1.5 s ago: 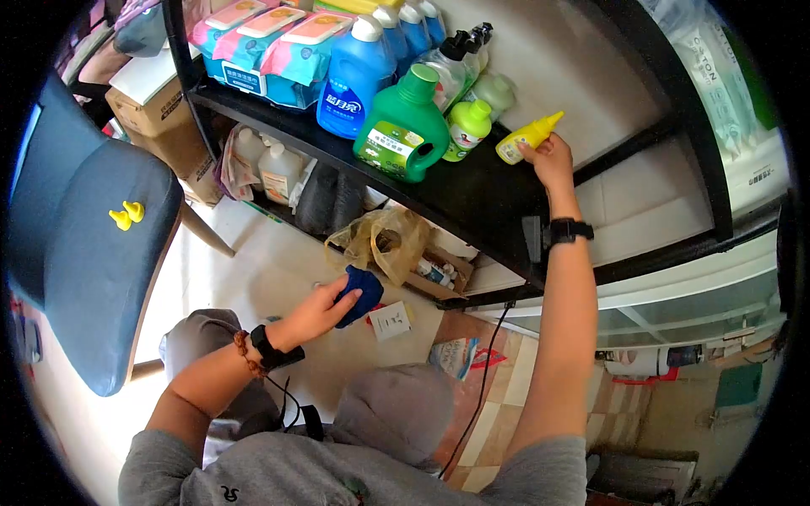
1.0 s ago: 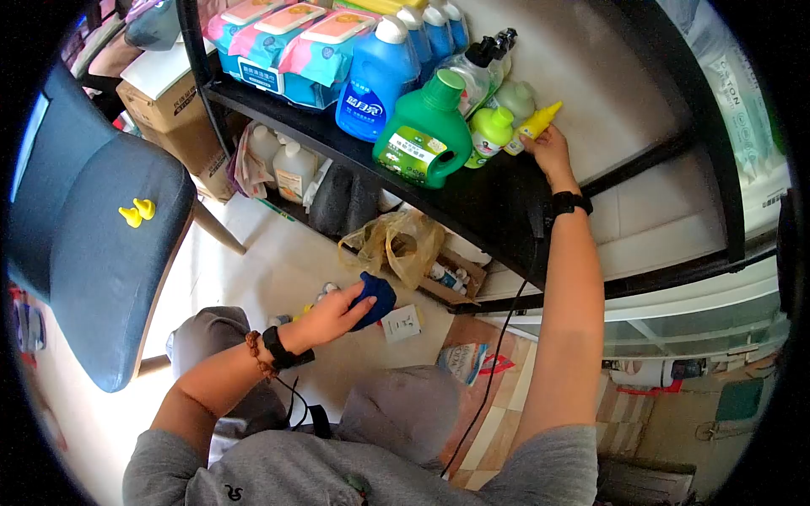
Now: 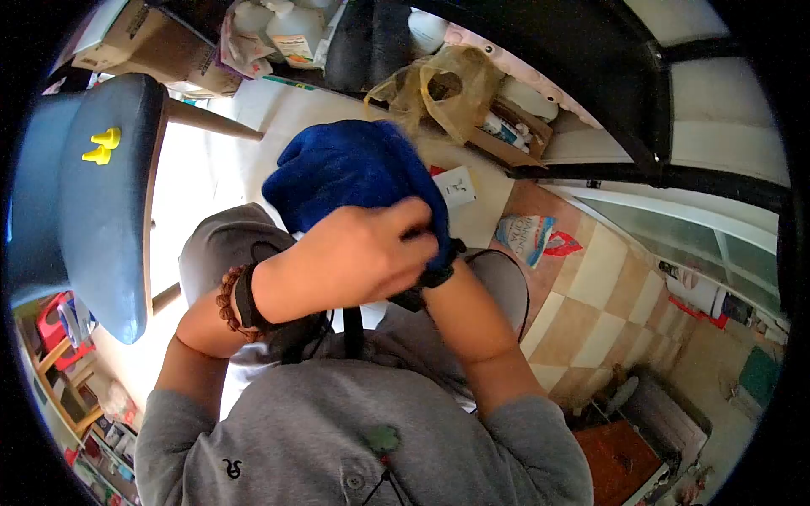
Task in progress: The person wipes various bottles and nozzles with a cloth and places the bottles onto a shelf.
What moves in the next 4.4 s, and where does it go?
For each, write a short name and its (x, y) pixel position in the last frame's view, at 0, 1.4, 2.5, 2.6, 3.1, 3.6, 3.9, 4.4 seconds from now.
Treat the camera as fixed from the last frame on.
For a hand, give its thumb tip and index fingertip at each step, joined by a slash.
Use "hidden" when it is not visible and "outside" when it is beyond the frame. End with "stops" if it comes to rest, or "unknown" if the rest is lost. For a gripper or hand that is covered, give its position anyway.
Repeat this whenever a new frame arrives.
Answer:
blue cloth: (354, 175) (448, 161) (441, 151) (444, 152) (451, 147) (456, 153) (464, 155) (466, 159)
yellow bottle without nozzle: hidden (369, 174) (348, 216) (348, 216) (348, 216) (366, 217) (354, 159) (358, 146)
left hand: (416, 279)/(414, 249) (359, 177)/(360, 167) (341, 189)/(341, 176) (354, 191)/(354, 181) (354, 220)/(361, 208) (370, 224)/(374, 212) (391, 168)/(384, 152) (384, 146)/(391, 146)
right hand: (359, 167)/(358, 139) (399, 172)/(396, 147) (452, 131)/(427, 122) (457, 132)/(429, 123) (472, 124)/(435, 115) (455, 125)/(422, 123) (423, 144)/(412, 128) (428, 130)/(454, 110)

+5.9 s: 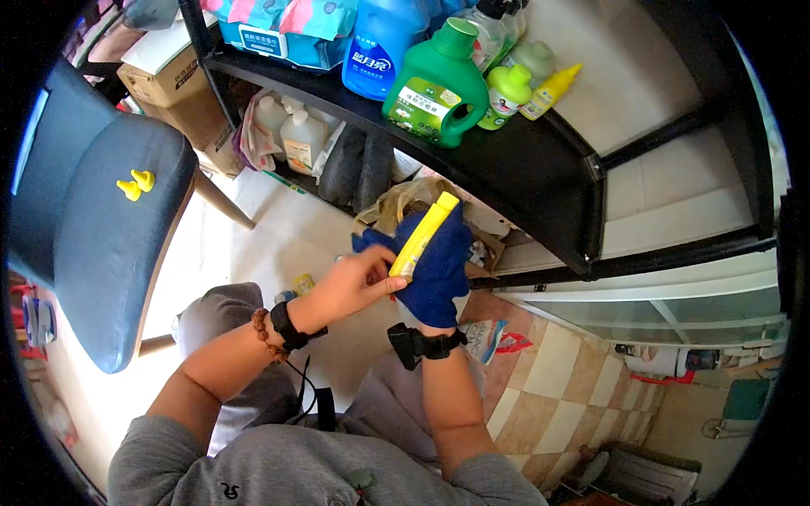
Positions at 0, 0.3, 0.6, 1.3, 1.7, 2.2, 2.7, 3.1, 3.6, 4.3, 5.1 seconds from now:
blue cloth: (434, 266) (410, 265) (418, 314) (354, 299) (366, 288) (365, 289) (348, 246) (375, 264) (349, 264) (359, 262) (354, 369)
yellow bottle with pointed nozzle: (549, 92) (549, 92) (549, 92) (561, 104) (527, 131) (499, 103) stops
yellow bottle without nozzle: (423, 235) (356, 234) (329, 247) (255, 261) (293, 257) (294, 255) (295, 237) (321, 245) (329, 241) (339, 234) (291, 249)
left hand: (402, 285)/(396, 250) (393, 261)/(396, 225) (373, 281)/(377, 252) (341, 294)/(352, 263) (354, 292)/(361, 265) (359, 283)/(362, 255) (342, 234)/(335, 225) (344, 230)/(346, 229) (343, 251)/(359, 226) (350, 238)/(356, 225) (343, 245)/(344, 225)
right hand: (393, 251)/(419, 216) (379, 259)/(391, 220) (530, 289)/(513, 262) (562, 87)/(569, 87) (535, 120)/(543, 106) (521, 100)/(536, 86) (355, 251)/(367, 237) (397, 233)/(398, 238) (351, 261)/(361, 216) (360, 234)/(381, 204) (450, 339)/(433, 268)

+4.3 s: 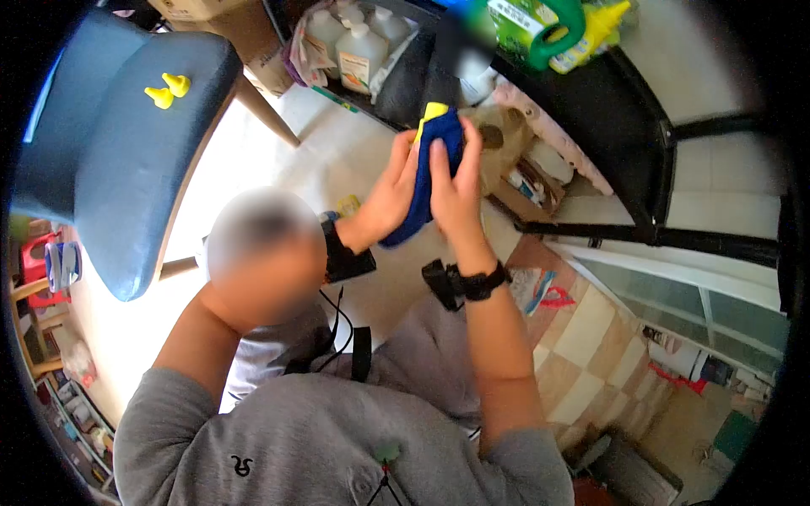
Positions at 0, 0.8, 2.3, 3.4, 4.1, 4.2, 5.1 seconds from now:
blue cloth: (428, 177) (439, 297) (456, 165) (410, 180) (438, 166) (416, 176) (397, 209)
yellow bottle without nozzle: (428, 126) (404, 144) (420, 198) (380, 164) (417, 201) (403, 183) (352, 145)
left hand: (420, 148)/(427, 136) (417, 150)/(416, 132) (441, 204)/(440, 174) (384, 138)/(404, 149) (419, 177)/(429, 161) (400, 160)/(409, 145) (343, 142)/(406, 92)
right hand: (435, 143)/(459, 116) (585, 264)/(562, 174) (456, 171)/(465, 136) (377, 206)/(385, 171) (450, 164)/(450, 127) (421, 174)/(428, 135) (428, 184)/(428, 166)

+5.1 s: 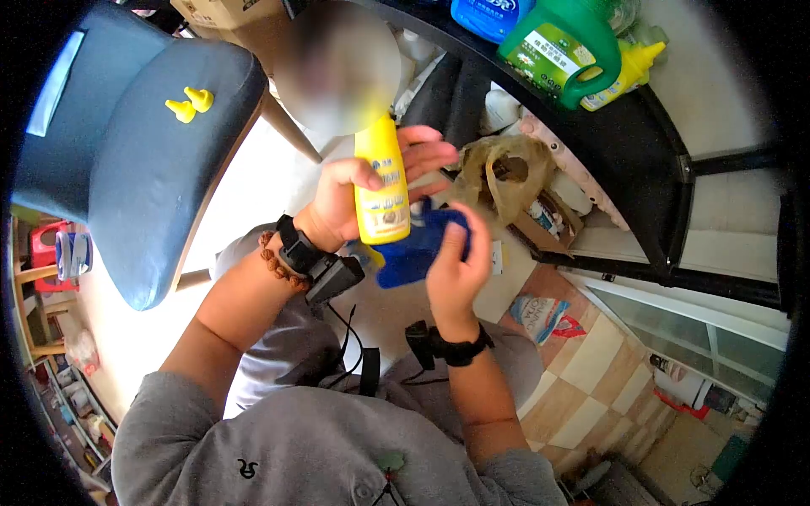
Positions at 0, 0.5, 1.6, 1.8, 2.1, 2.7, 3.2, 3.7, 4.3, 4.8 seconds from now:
blue cloth: (421, 247) (452, 221) (423, 218) (423, 221) (425, 218) (471, 226) (497, 220) (559, 244) (526, 242) (453, 266)
yellow bottle without nozzle: (380, 180) (435, 245) (666, 86) (659, 86) stops
yellow bottle without nozzle: (381, 230) (381, 230) (381, 230) (381, 230) (381, 230) (381, 230) (381, 230) (381, 230) (420, 216) (454, 205)
left hand: (374, 184)/(437, 131) (417, 281)/(456, 250) (434, 214)/(412, 224) (435, 216)/(412, 226) (435, 213)/(420, 221) (439, 250)/(444, 229) (403, 151)/(418, 148) (383, 270)/(386, 262) (402, 271)/(402, 260) (453, 210)/(464, 184)
right hand: (453, 224)/(454, 206) (454, 212)/(459, 187) (668, 75)/(685, 70) (661, 76)/(678, 71) (657, 80)/(675, 72) (419, 199)/(416, 187) (487, 209)/(489, 188) (514, 253)/(523, 222) (511, 256)/(509, 210) (467, 220)/(455, 213)

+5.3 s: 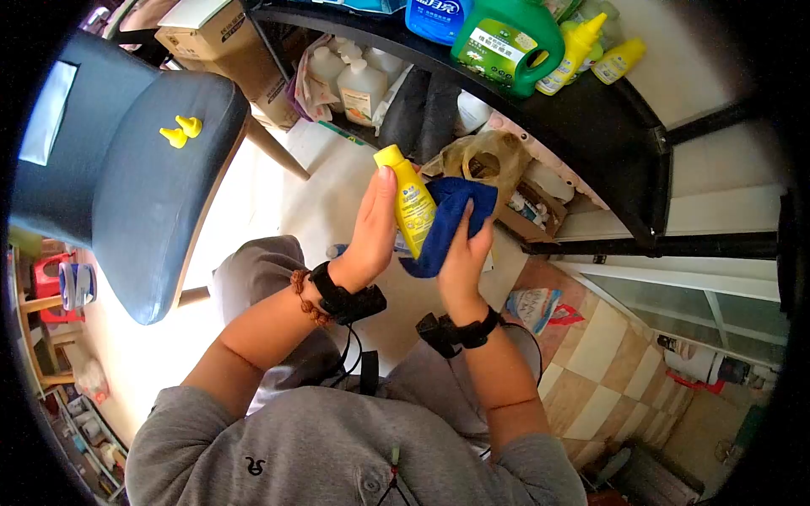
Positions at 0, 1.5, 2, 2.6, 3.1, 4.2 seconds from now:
blue cloth: (452, 221) (488, 214) (451, 225) (485, 224) (446, 207) (435, 205)
yellow bottle without nozzle: (409, 200) (471, 203) (471, 200) (438, 230) (454, 180) (407, 160)
left hand: (383, 169)/(415, 171) (455, 226)/(456, 214) (436, 225)/(459, 235) (455, 250)/(451, 202) (433, 221)/(435, 216) (402, 166)/(427, 174)
right hand: (455, 202)/(451, 193) (516, 185)/(499, 181) (495, 194)/(490, 173) (513, 194)/(492, 175) (451, 193)/(475, 162) (425, 208)/(438, 172)

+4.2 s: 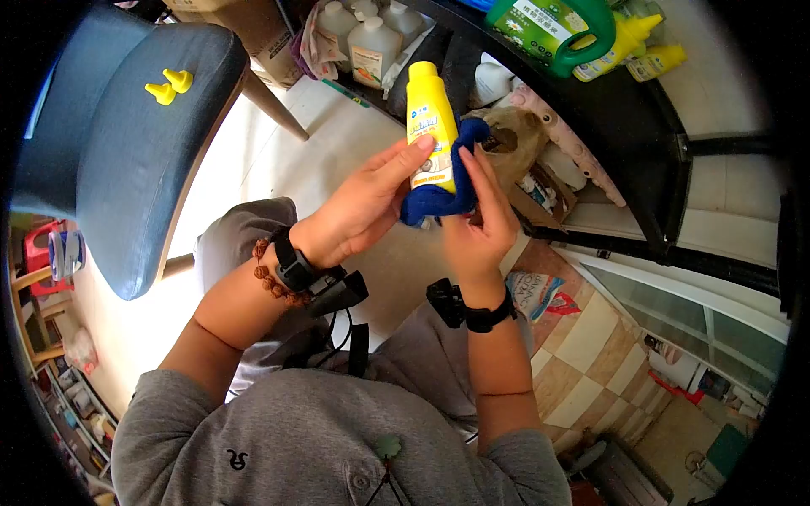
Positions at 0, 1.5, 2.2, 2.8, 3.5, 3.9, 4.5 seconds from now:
blue cloth: (456, 183) (434, 208) (423, 189) (422, 189) (428, 197) stops
yellow bottle with pointed nozzle: (620, 44) (620, 44) (620, 44) (620, 44) (656, 80) (653, 75) (655, 67)
yellow bottle without nozzle: (430, 129) (666, 81) (654, 68) (661, 59) stops
left hand: (423, 135)/(448, 146) (453, 203)/(460, 170) (442, 179)/(448, 158) (442, 179)/(447, 159) (445, 190)/(451, 170) (444, 189)/(448, 170) (447, 198)/(451, 170)
right hand: (444, 186)/(465, 146) (669, 75)/(685, 68) (657, 66)/(680, 60) (632, 58)/(648, 47) (657, 80)/(671, 78) (651, 76)/(665, 81) outside

